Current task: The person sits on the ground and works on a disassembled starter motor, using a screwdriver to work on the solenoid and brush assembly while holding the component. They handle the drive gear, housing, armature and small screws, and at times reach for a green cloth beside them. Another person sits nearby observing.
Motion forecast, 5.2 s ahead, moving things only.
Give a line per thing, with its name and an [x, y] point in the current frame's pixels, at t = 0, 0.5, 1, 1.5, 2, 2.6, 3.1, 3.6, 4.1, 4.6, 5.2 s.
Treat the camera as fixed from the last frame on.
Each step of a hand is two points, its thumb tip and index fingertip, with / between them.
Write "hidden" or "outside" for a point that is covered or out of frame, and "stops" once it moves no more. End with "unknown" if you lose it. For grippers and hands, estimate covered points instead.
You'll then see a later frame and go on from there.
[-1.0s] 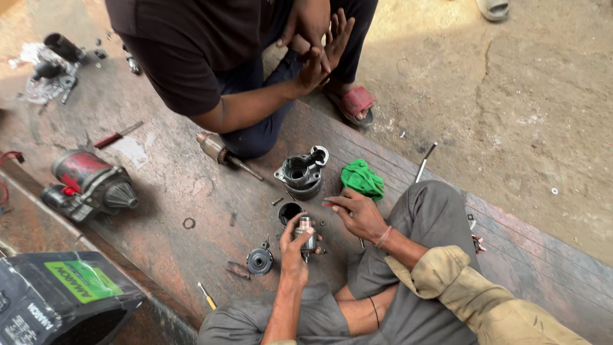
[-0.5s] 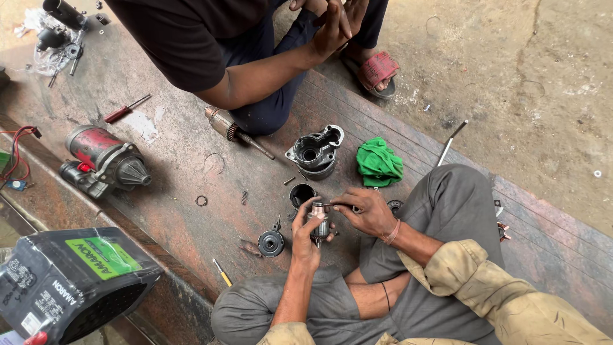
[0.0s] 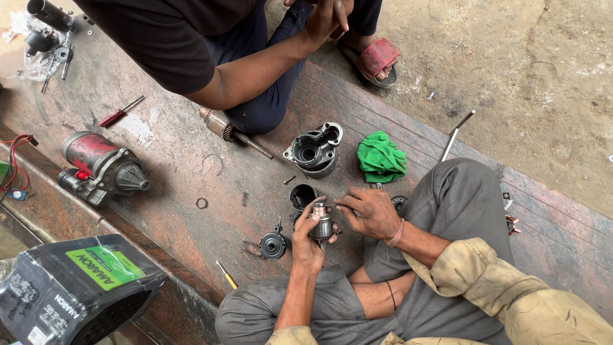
small red screwdriver: [343, 207] [343, 207] [341, 209] [339, 212] [338, 213] [338, 214] [339, 212] [339, 211] [336, 211] [351, 193] [405, 147]
left hand: [316, 216]/[323, 198] [322, 219]/[322, 197] [332, 221]/[321, 201] [339, 223]/[323, 202] [341, 223]/[325, 201] [343, 223]/[323, 198] [342, 224]/[316, 198] [341, 223]/[319, 201] [339, 222]/[313, 204] [335, 219]/[313, 203] [337, 216]/[315, 200]
right hand: [336, 209]/[333, 200] [334, 213]/[333, 204] [335, 213]/[335, 204] [337, 216]/[334, 206] [336, 220]/[330, 207] [336, 219]/[331, 207] [339, 218]/[335, 208] [338, 220]/[333, 208] [336, 216]/[334, 207] [340, 195]/[343, 187] [376, 147]/[383, 150]

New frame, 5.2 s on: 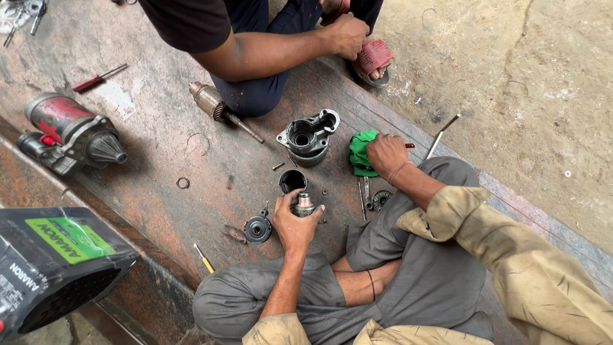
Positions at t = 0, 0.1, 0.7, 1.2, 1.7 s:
green cloth: [365, 153] [360, 158] [354, 163] stops
right hand: [365, 142]/[372, 147] [359, 148]/[367, 154] [339, 170]/[363, 147] [362, 134]/[382, 128] [358, 165]/[373, 156]

